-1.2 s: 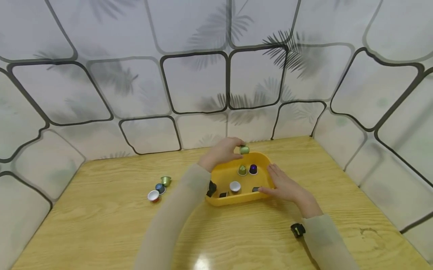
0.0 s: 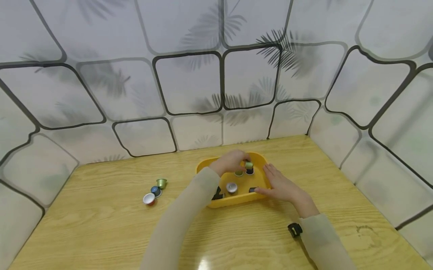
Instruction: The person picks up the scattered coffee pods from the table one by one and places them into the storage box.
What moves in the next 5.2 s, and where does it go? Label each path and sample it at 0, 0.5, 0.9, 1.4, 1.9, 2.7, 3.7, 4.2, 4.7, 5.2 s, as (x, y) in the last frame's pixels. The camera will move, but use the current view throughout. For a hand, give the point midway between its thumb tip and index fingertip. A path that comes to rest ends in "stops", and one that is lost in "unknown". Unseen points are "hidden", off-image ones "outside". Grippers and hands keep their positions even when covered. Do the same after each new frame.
light green coffee pod: (248, 165) (248, 174) (248, 179) stops
left hand: (249, 167) (249, 174) (248, 178) (247, 180) (247, 179) (246, 155) (206, 163) (177, 172) (158, 177) (152, 183)

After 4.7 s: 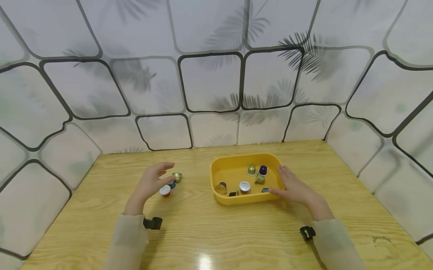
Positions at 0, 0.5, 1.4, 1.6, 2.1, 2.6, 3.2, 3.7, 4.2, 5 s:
red coffee pod with silver lid: (165, 191) (165, 191) (166, 191) (165, 189) (166, 190) (166, 189) (165, 190) (165, 186) (177, 178) (205, 168)
left hand: (176, 170) (170, 176) (167, 186) (168, 190) (168, 192) (168, 192) (168, 192) (168, 189) (179, 181) (208, 171)

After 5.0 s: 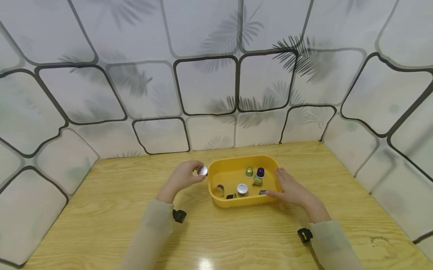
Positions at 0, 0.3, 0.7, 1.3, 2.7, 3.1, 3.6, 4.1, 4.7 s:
red coffee pod with silver lid: (202, 171) (212, 169) (220, 169) (230, 170) (236, 174) stops
left hand: (206, 174) (215, 172) (222, 171) (232, 171) (238, 175) stops

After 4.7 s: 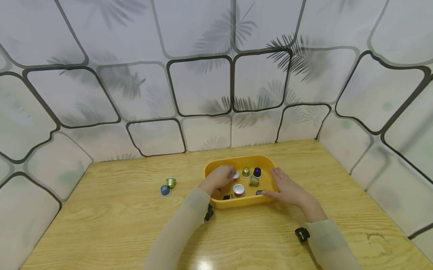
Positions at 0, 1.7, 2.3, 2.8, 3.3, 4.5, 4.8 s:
left hand: (235, 175) (231, 166) (214, 168) (192, 172) (174, 179) (166, 187) (166, 188)

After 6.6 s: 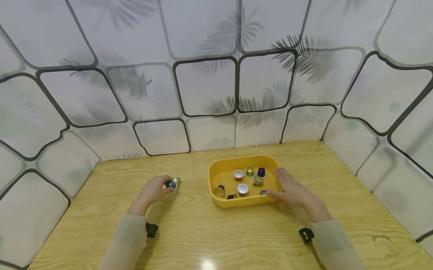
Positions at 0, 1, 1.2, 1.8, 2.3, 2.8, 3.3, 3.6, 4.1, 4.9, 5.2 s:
blue coffee pod: (171, 185) (192, 176) (199, 174) (216, 170) (221, 171) (225, 172) (228, 174) (228, 174) (228, 176) (229, 179) (228, 180)
left hand: (174, 185) (195, 175) (202, 173) (218, 170) (224, 170) (227, 173) (231, 175) (230, 176) (231, 177) (231, 181) (231, 181)

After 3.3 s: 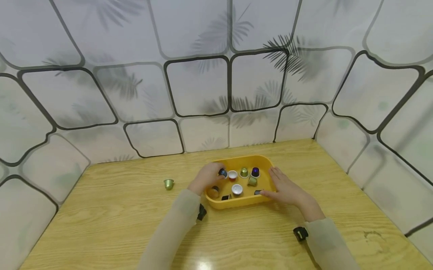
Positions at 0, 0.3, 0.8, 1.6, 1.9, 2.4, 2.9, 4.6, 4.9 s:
left hand: (225, 174) (225, 175) (225, 176) (226, 180) (226, 180) (225, 181) (226, 180) (215, 170) (205, 171)

